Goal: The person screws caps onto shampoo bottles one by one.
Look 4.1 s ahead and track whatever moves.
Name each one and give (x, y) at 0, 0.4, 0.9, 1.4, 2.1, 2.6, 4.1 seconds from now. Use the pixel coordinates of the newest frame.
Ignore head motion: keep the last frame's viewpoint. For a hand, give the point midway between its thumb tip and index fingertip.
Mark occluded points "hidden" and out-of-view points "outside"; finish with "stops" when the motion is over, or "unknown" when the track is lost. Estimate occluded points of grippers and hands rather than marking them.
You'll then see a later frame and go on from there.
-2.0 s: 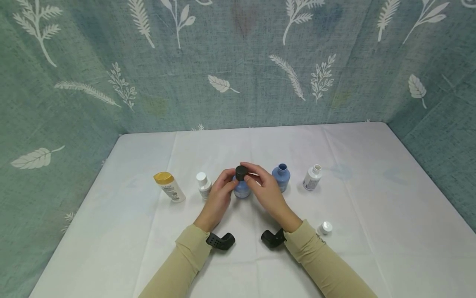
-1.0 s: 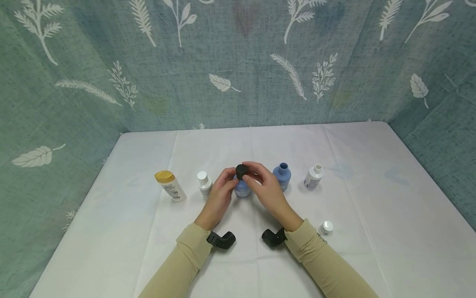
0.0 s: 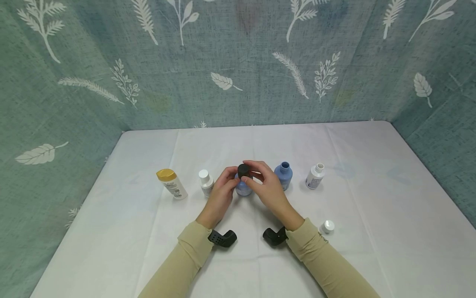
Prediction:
left hand: (231, 174) (231, 174) (231, 174) (231, 174) (231, 174) (231, 174) (237, 162)
right hand: (235, 169) (235, 169) (236, 169) (237, 168) (236, 169) (236, 169) (253, 152)

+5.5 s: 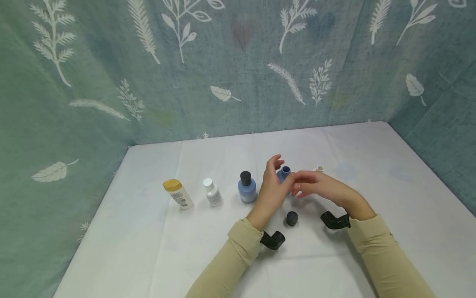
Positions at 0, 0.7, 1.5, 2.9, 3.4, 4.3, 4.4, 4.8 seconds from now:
black bottle cap: (292, 219) (292, 217) (291, 211) (294, 163) (291, 163) (285, 168) stops
left hand: (277, 163) (277, 168) stops
right hand: (283, 184) (278, 207) (280, 211) (286, 162) (281, 163) (276, 168) stops

